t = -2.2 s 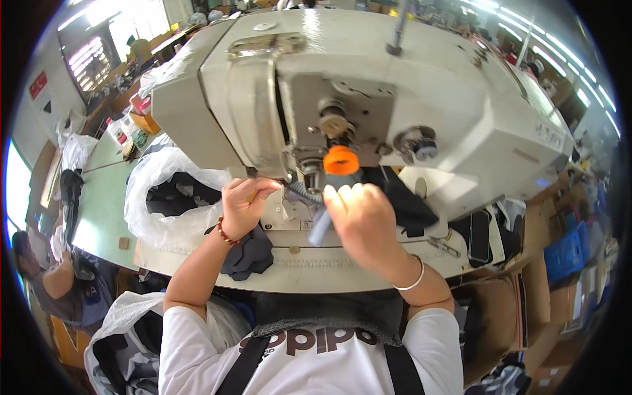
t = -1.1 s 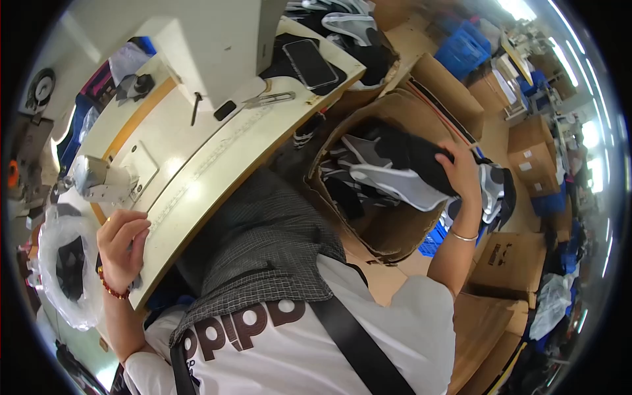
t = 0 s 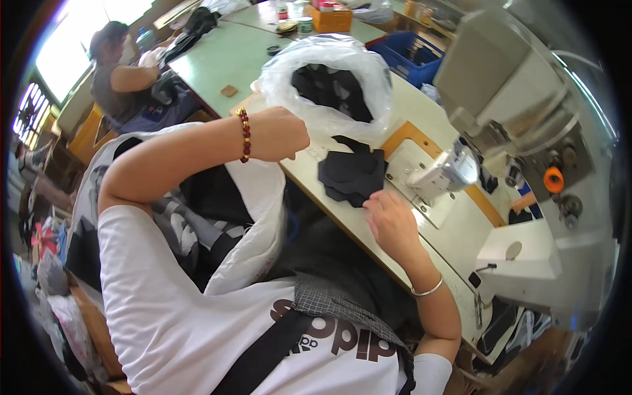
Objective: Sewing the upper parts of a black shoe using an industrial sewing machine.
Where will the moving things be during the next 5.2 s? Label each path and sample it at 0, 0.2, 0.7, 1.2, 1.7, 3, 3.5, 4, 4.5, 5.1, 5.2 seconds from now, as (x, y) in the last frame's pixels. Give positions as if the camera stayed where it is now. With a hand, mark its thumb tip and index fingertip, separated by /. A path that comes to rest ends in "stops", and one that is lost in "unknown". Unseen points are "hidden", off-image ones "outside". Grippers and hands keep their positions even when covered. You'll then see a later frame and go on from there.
black and grey shoe upper: (215, 195) (215, 195) (215, 195) (170, 172) (356, 213) (407, 265) (422, 254) (426, 237) (435, 224) stops
left hand: (286, 157)/(283, 146) (237, 146)/(234, 136) (191, 193)/(183, 173) (146, 129)/(155, 114) (397, 154)/(412, 110) (414, 241)/(425, 236) (423, 231)/(428, 244) (423, 209)/(430, 220) (427, 189)/(447, 186) (380, 174)/(384, 174) (352, 179)/(357, 177)
right hand: (372, 218)/(370, 209) (367, 184)/(364, 171) (357, 200)/(354, 187) (320, 244)/(315, 202) (378, 250)/(395, 220) (411, 316)/(417, 302) (446, 259)/(452, 239) (460, 217)/(465, 209) (467, 192)/(459, 179) stops

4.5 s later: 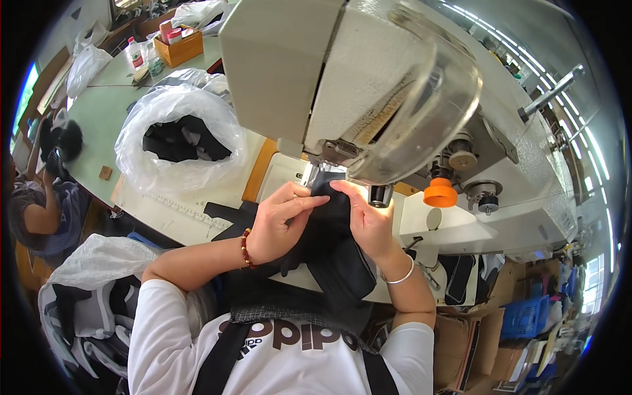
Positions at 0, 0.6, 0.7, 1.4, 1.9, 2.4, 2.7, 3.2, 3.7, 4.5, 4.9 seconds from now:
black and grey shoe upper: (334, 235) (338, 230) (338, 229) (336, 231) (340, 243) (341, 238) (338, 238) (340, 244) (336, 250) (335, 250) (333, 246)
black fabric panel: (235, 217) (235, 217) (235, 217) (247, 216) (311, 226) (293, 233) (288, 232) (303, 236) (300, 219) (299, 225) (294, 228)
left hand: (307, 207)/(325, 198) (258, 208)/(262, 205) (237, 221)/(241, 215) (218, 192)/(230, 189) (311, 197)/(329, 189) (308, 196)/(330, 195) (324, 192)/(332, 185) (312, 202)/(320, 196) (306, 200)/(313, 197) stops
right hand: (352, 192)/(337, 184) (358, 189)/(339, 177) (358, 188)/(339, 178) (358, 189)/(341, 179) (352, 195)/(337, 181) (358, 188)/(343, 177) (358, 187)/(345, 176) (352, 195)/(341, 191) (333, 221)/(335, 203) (348, 219)/(337, 194) (349, 219)/(338, 194)

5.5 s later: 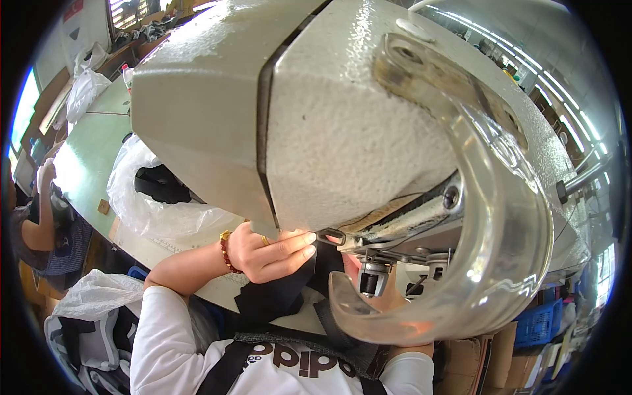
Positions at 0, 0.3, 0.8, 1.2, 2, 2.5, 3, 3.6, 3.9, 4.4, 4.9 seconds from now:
black and grey shoe upper: (333, 294) (332, 295) (333, 296) (336, 291) (339, 288) (333, 294) (346, 298) (346, 307) stops
black fabric panel: (288, 283) (289, 284) (288, 283) (286, 281) (284, 282) (282, 286) (257, 270) (273, 320) (283, 317) (250, 319) (280, 324)
left hand: (295, 247)/(302, 249) (293, 246)/(302, 248) (295, 245)/(305, 248) (297, 244)/(304, 245) (292, 244)/(306, 243) (285, 246)/(302, 237) (290, 247)/(303, 232) (284, 287)/(295, 286) (285, 286)/(295, 285) (275, 290)/(283, 281) (285, 290)/(289, 288)
right hand: (349, 262)/(336, 236) (351, 261)/(338, 237) (354, 259)/(340, 235) (352, 258)/(338, 234) (345, 256)/(341, 235) (340, 271)/(343, 256) (346, 274)/(342, 247) (348, 273)/(347, 265) (348, 277)/(347, 264) (353, 272)/(340, 258) (351, 275)/(341, 265)

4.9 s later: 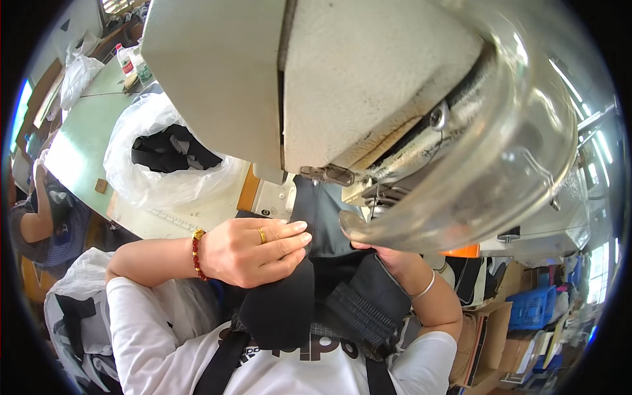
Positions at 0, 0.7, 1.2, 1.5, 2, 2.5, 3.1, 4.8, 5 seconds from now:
black and grey shoe upper: (351, 269) (343, 262) (342, 259) (343, 259) (331, 248) (344, 251) (352, 250) (351, 250) (358, 248)
black fabric panel: (281, 288) (277, 276) (278, 263) (284, 260) (234, 191) (280, 265) (288, 248) (286, 231) (289, 228)
left hand: (287, 253)/(290, 250) (295, 240)/(296, 235) (295, 226)/(299, 220) (294, 220)/(300, 216) (281, 203)/(292, 198) (288, 235)/(297, 223) (291, 219)/(305, 208) (285, 224)/(304, 206) (288, 223)/(306, 203)
right hand: (352, 239)/(342, 229) (353, 248)/(347, 236) (363, 242)/(357, 235) (368, 230)/(363, 227) (366, 225)/(356, 211) (372, 205)/(364, 201) (361, 213)/(360, 206) unknown

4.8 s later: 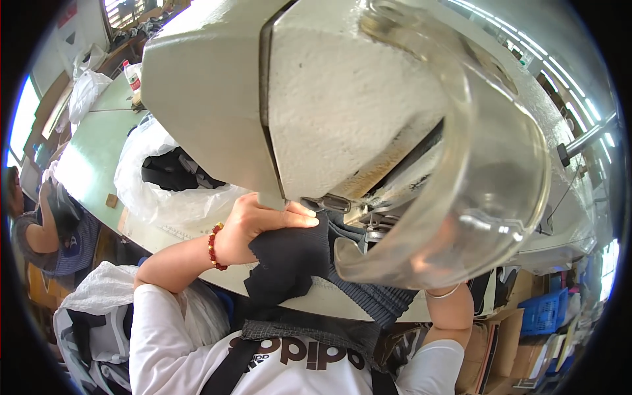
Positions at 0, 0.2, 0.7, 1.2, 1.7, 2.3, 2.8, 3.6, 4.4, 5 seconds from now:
black and grey shoe upper: (357, 267) (363, 265) (346, 265) (350, 264) (352, 275) (358, 281) (359, 270) (359, 263) (356, 258) (355, 252)
black fabric panel: (293, 249) (296, 246) (271, 209) (278, 217) (284, 225) (288, 260) (297, 255) (293, 243) (286, 238) (286, 233)
left hand: (292, 242)/(311, 225) (295, 242)/(313, 222) (291, 209)/(290, 194) (291, 212)/(298, 208) (294, 216)/(303, 204) (285, 235)/(307, 226) (289, 237)/(313, 225) (294, 231)/(313, 220) (286, 235)/(305, 222) (287, 226)/(309, 215)

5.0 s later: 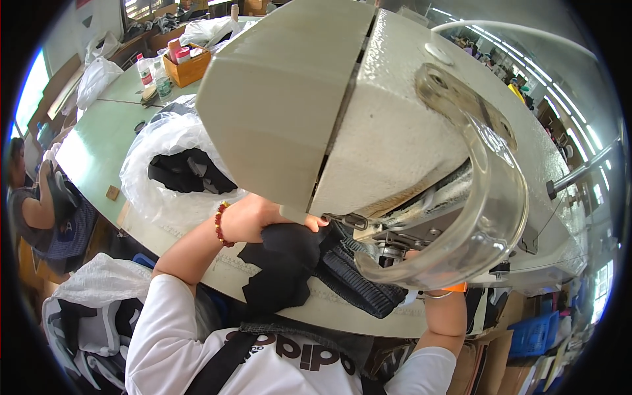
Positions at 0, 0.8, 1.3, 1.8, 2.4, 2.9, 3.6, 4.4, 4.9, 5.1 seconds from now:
black and grey shoe upper: (355, 267) (370, 271) (326, 256) (322, 260) (320, 257) (322, 257) (326, 255) (340, 251) (327, 250) (331, 249)
black fabric panel: (291, 245) (304, 232) (298, 232) (292, 229) (292, 233) (270, 205) (288, 232) (302, 252) (292, 226) (298, 249)
left hand: (293, 238)/(314, 229) (294, 226)/(318, 222) (283, 229)/(312, 225) (284, 225)/(308, 227) (282, 240)/(311, 224) (290, 212)/(303, 211) (288, 242)/(307, 229) (293, 248)/(316, 233) (293, 243)/(308, 225) (281, 251)/(306, 238)

